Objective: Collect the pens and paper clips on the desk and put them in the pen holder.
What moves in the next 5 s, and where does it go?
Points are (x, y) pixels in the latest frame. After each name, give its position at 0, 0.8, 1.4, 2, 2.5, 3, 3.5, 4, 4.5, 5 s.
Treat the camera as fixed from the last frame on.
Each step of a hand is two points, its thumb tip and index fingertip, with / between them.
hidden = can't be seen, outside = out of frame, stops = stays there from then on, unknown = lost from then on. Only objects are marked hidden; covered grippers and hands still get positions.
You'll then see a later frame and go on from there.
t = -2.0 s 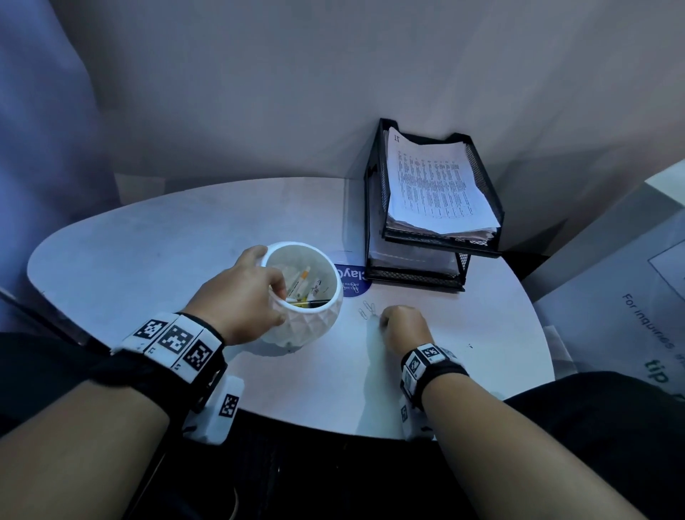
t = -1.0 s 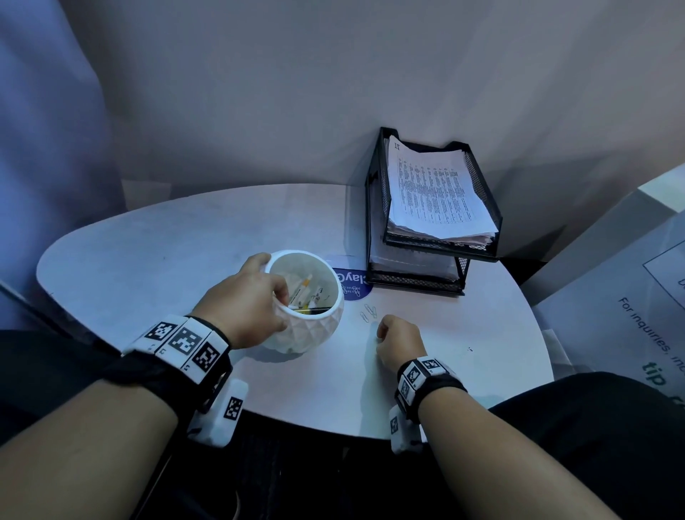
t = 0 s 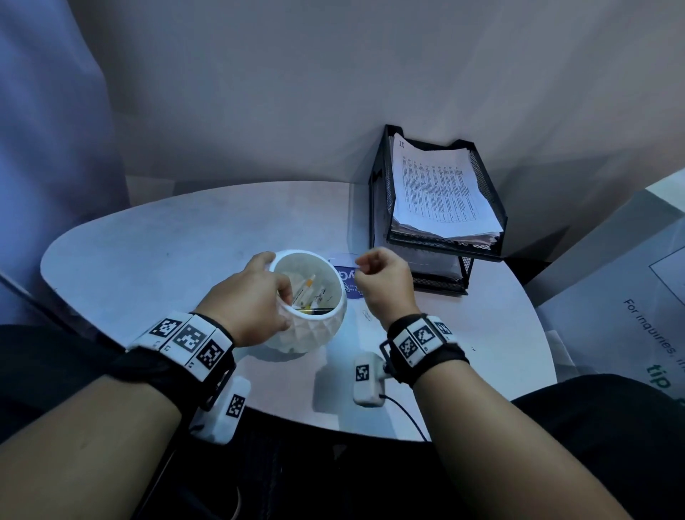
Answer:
white faceted pen holder: (305, 302) (299, 294) (298, 294) (296, 295) (293, 296) (294, 299) (296, 303) (294, 300) (271, 275) (267, 272)
left hand: (291, 322)/(289, 306) (284, 313)/(283, 297) (283, 313)/(283, 297) (282, 316)/(281, 298) (280, 315)/(279, 298) (280, 318)/(280, 300) (281, 322)/(281, 304) (279, 320)/(280, 301) (255, 297)/(253, 280) (252, 293)/(249, 277)
right hand: (358, 279)/(355, 268) (374, 306)/(381, 317) (368, 317)/(371, 318) (383, 323)/(379, 320) (376, 328)/(370, 332) (379, 340)/(376, 346) (375, 343)/(369, 343) (332, 259)/(330, 256) (373, 295)/(368, 298) (351, 293)/(353, 295)

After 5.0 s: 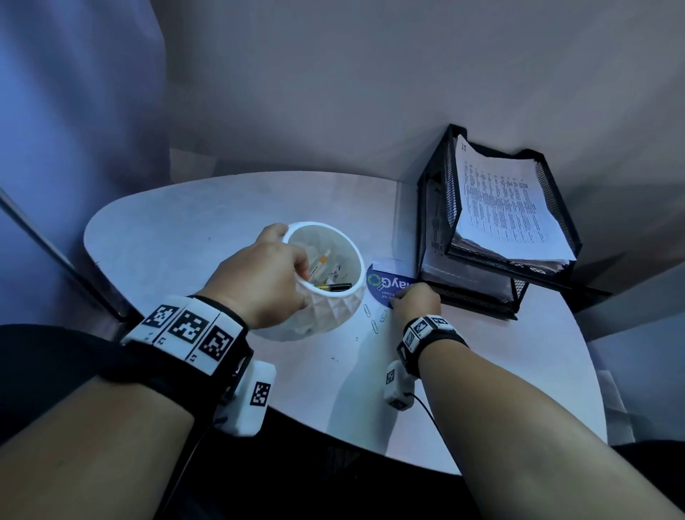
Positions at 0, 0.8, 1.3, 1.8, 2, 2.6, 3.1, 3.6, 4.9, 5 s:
white faceted pen holder: (323, 278) (336, 304) (342, 307) (325, 286) (320, 277) (325, 279) (325, 286) (320, 289) (322, 281) (321, 282)
left hand: (305, 299)/(304, 281) (317, 322)/(320, 303) (322, 322)/(327, 305) (308, 300)/(311, 285) (303, 293)/(307, 279) (306, 296)/(310, 279) (307, 301)/(312, 283) (303, 301)/(311, 284) stops
right hand: (394, 303)/(395, 304) (407, 351)/(399, 351) (407, 307)/(408, 303) (396, 294)/(394, 298) (389, 314)/(395, 326) (398, 318)/(387, 309) (376, 332)/(372, 335) (399, 290)/(401, 290) (370, 316)/(365, 321) (379, 306)/(373, 309)

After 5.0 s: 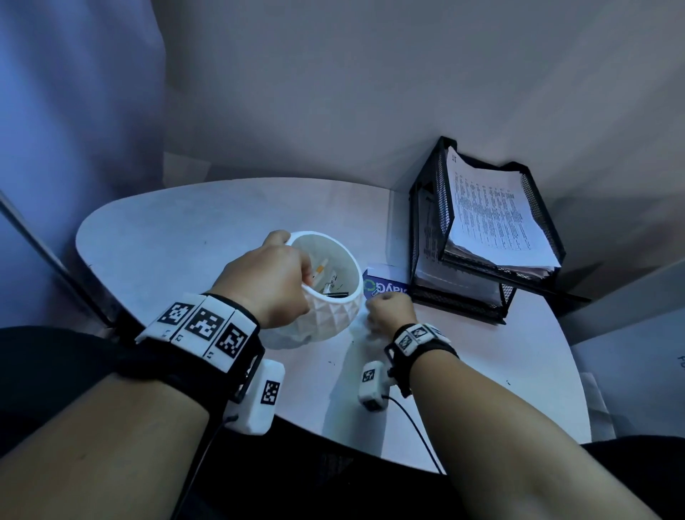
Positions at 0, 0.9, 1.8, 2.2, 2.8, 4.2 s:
white faceted pen holder: (321, 286) (313, 285) (303, 280) (302, 278) (322, 303) hidden
left hand: (302, 301)/(308, 285) (295, 302)/(298, 286) (286, 295)/(290, 281) (280, 292)/(288, 277) (307, 316)/(311, 299) unknown
right hand: (374, 310)/(368, 314) (372, 294)/(378, 299) (362, 251)/(355, 254) (365, 303)/(357, 306) (387, 284)/(384, 280) unknown

